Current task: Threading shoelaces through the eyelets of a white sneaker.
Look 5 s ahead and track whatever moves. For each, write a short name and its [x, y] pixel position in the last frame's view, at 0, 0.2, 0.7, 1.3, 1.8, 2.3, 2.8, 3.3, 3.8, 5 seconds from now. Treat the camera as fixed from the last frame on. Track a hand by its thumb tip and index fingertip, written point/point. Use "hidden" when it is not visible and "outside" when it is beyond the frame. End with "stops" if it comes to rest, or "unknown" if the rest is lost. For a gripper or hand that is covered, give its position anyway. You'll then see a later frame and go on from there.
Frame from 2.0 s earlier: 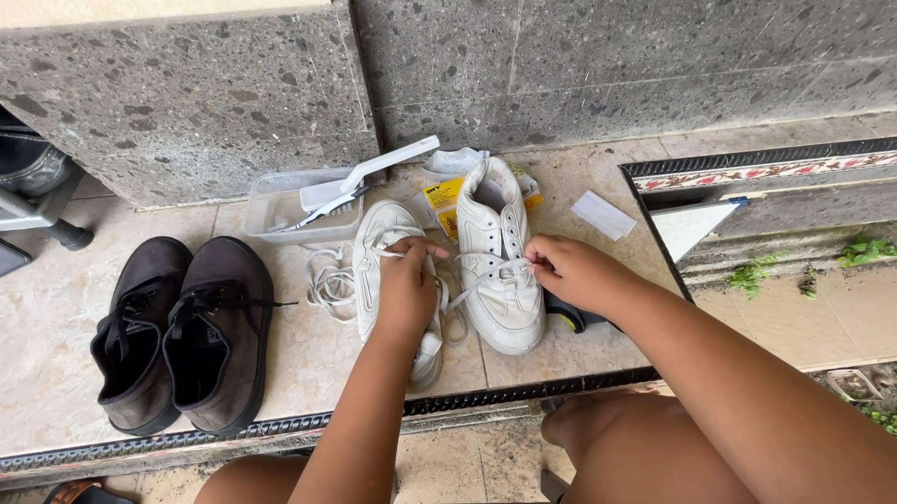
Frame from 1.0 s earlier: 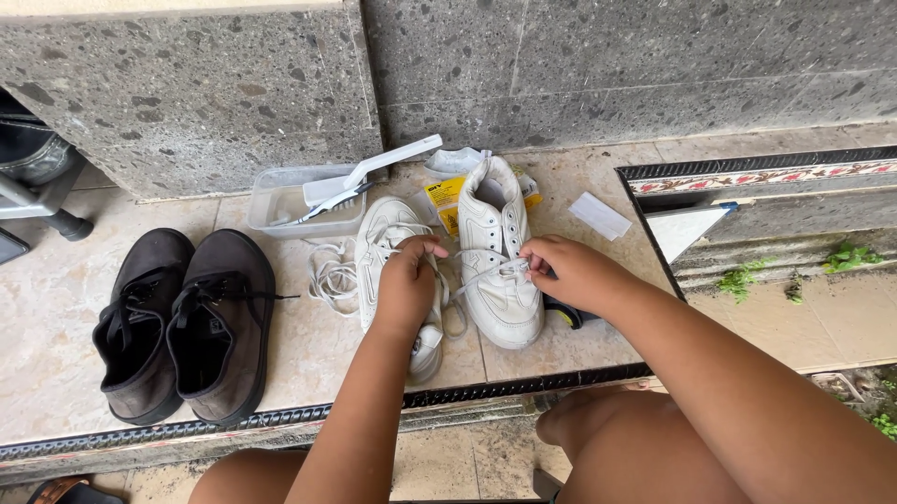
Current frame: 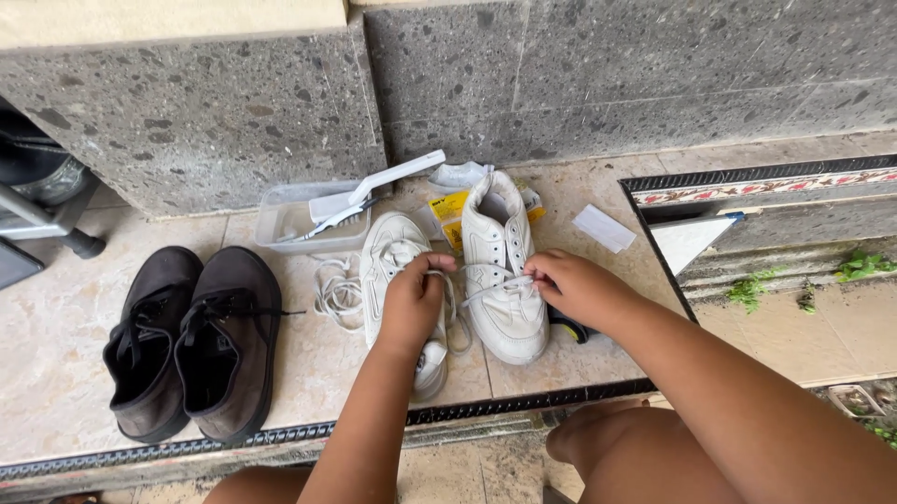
white shoelace: [489, 288] [491, 289] [487, 292] [488, 296] [487, 296] [487, 298] [487, 295] [487, 293] [488, 285] [504, 273]
left hand: [433, 282]/[453, 270] [446, 276]/[459, 273] [444, 280]/[461, 294] [438, 272]/[458, 267] [440, 271]/[441, 246] [440, 287]/[440, 251] [431, 286]/[450, 247] [427, 284]/[433, 245] [433, 286]/[438, 250] [430, 271]/[443, 245]
right hand: [540, 289]/[532, 279] [538, 288]/[532, 279] [538, 286]/[536, 279] [538, 283]/[537, 278] [539, 282]/[536, 277] [540, 277]/[534, 272] [537, 283]/[533, 273] [536, 280]/[532, 270] [535, 280]/[530, 270] [593, 232]/[573, 226]

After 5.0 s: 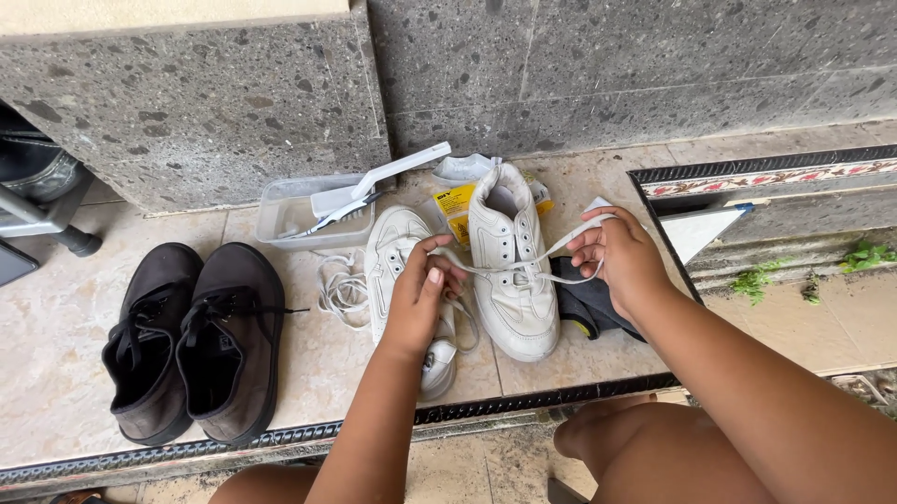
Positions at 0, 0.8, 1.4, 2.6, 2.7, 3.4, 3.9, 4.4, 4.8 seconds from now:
white shoelace: [513, 267] [503, 270] [481, 269] [462, 263] [464, 267] [464, 254] [472, 247] [464, 265] [454, 257]
left hand: [438, 267]/[450, 240] [441, 274]/[461, 264] [428, 279]/[424, 255] [385, 256]/[414, 267] [390, 254]/[413, 275] [400, 255]/[418, 276] [423, 256]/[434, 276] [433, 259]/[441, 279] [421, 256]/[439, 270]
right hand: [605, 225]/[584, 219] [563, 259]/[531, 239] [519, 266]/[525, 268] [493, 248]/[496, 250] [488, 257]/[486, 252] [499, 241]/[495, 248] [489, 235]/[509, 168] [508, 250]/[498, 234] [473, 265]/[468, 259]

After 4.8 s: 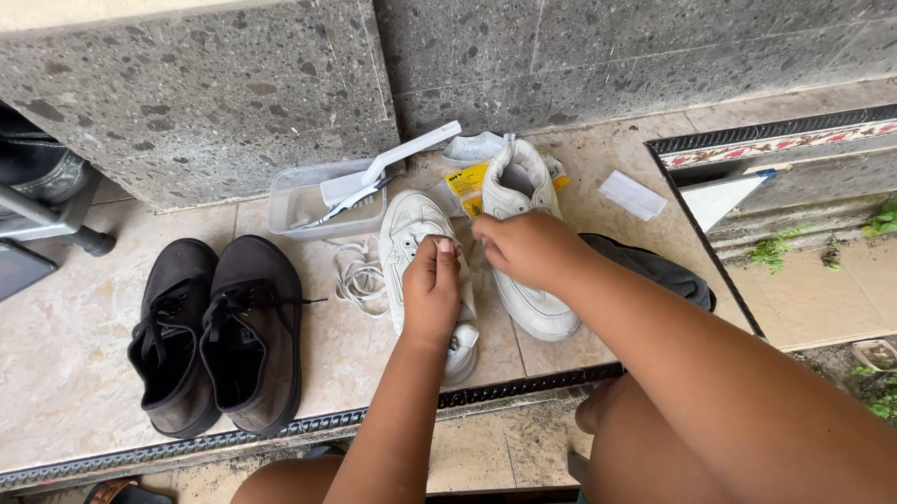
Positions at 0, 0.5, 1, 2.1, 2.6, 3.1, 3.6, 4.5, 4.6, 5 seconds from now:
white shoelace: [474, 241] [492, 246] [537, 228] [524, 251] [527, 245] [519, 258] [527, 258] stops
left hand: [440, 241]/[459, 255] [485, 259]/[493, 255] [494, 261]/[497, 260] [503, 243]/[513, 256] [528, 245]/[533, 250] [505, 255]/[502, 257] [510, 263]/[511, 262] [515, 266]/[515, 262] [517, 267]/[519, 264] [517, 268]/[523, 263]
right hand: [493, 248]/[488, 242] [531, 225]/[518, 208] [617, 195]/[628, 152] [546, 252]/[539, 252] [540, 244]/[546, 248] [542, 255]/[539, 248] [544, 257]/[542, 248] [543, 259]/[545, 250] [542, 259]/[544, 252] [541, 257]/[533, 250]

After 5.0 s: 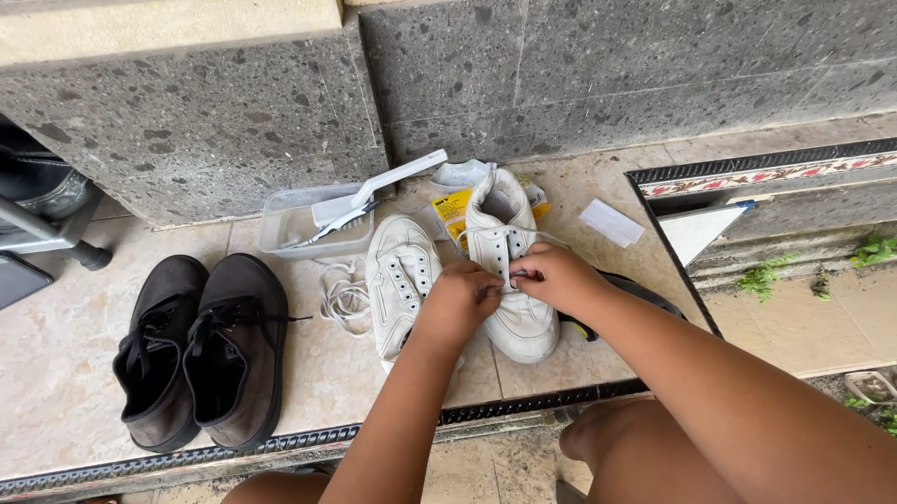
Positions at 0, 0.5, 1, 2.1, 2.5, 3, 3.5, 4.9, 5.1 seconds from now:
white shoelace: [506, 284] [506, 284] [506, 284] [507, 286] [508, 286] [485, 287] stops
left hand: [493, 290]/[499, 285] [490, 290]/[496, 272] [481, 291]/[488, 279] [491, 296]/[493, 286] [495, 292]/[490, 289] [406, 260]/[411, 260] [432, 259]/[439, 238] [453, 258]/[469, 268] [453, 259]/[468, 268]
right hand: [517, 279]/[510, 273] [515, 283]/[511, 280] [519, 274]/[518, 275] [518, 276]/[521, 277] [519, 276]/[520, 277] [518, 277]/[520, 280] [519, 277]/[521, 277] [521, 262]/[537, 279] [522, 265]/[541, 285]

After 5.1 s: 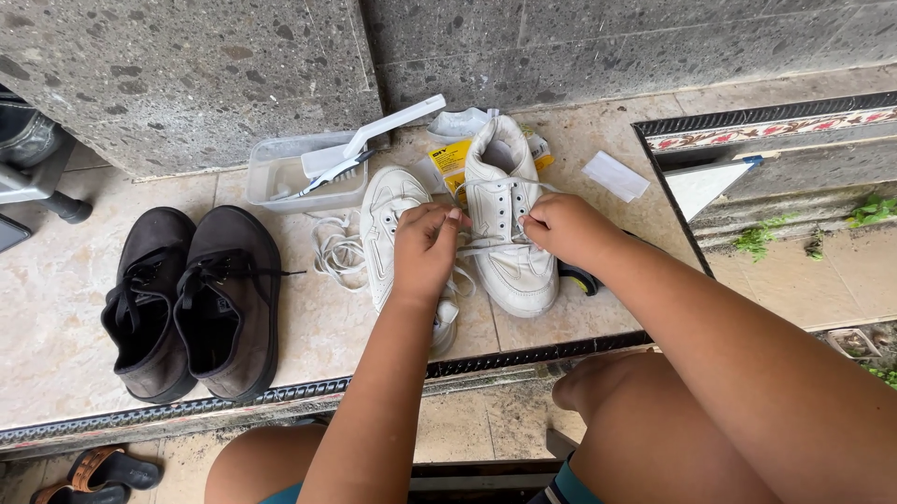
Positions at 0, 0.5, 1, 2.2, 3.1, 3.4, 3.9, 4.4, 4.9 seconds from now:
white shoelace: [491, 244] [503, 242] [520, 237] [517, 226] [522, 228] stops
left hand: [454, 211]/[469, 221] [480, 222]/[482, 228] [510, 244]/[508, 233] [504, 213]/[511, 216] [521, 235]/[516, 229] [521, 230]/[515, 228] [518, 228]/[514, 227] [524, 240]/[514, 227] [523, 238]/[511, 230]
right hand: [524, 220]/[544, 241] [525, 222]/[539, 248] [523, 222]/[532, 243] [533, 213]/[534, 219] [522, 212]/[533, 229] [525, 214]/[529, 220] [532, 218]/[529, 223] [529, 218]/[532, 229] [527, 215]/[535, 233]

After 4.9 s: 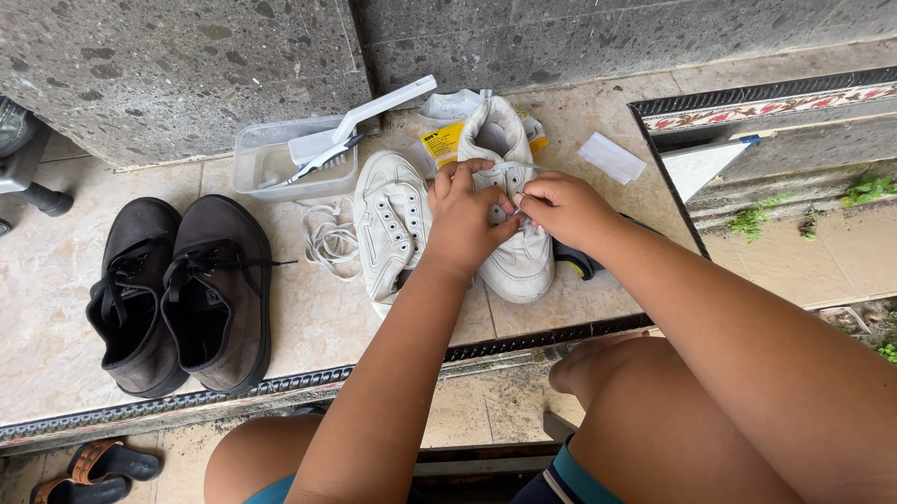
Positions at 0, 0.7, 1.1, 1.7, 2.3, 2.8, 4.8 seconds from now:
white shoelace: [520, 210] [517, 211] [517, 217] [517, 216] [518, 217] [520, 216] [500, 227]
left hand: [519, 222]/[506, 215] [516, 218]/[508, 214] [512, 217]/[506, 213] [514, 216]/[507, 212] [516, 218]/[506, 213] [517, 220]/[508, 215] [387, 44]/[400, 34]

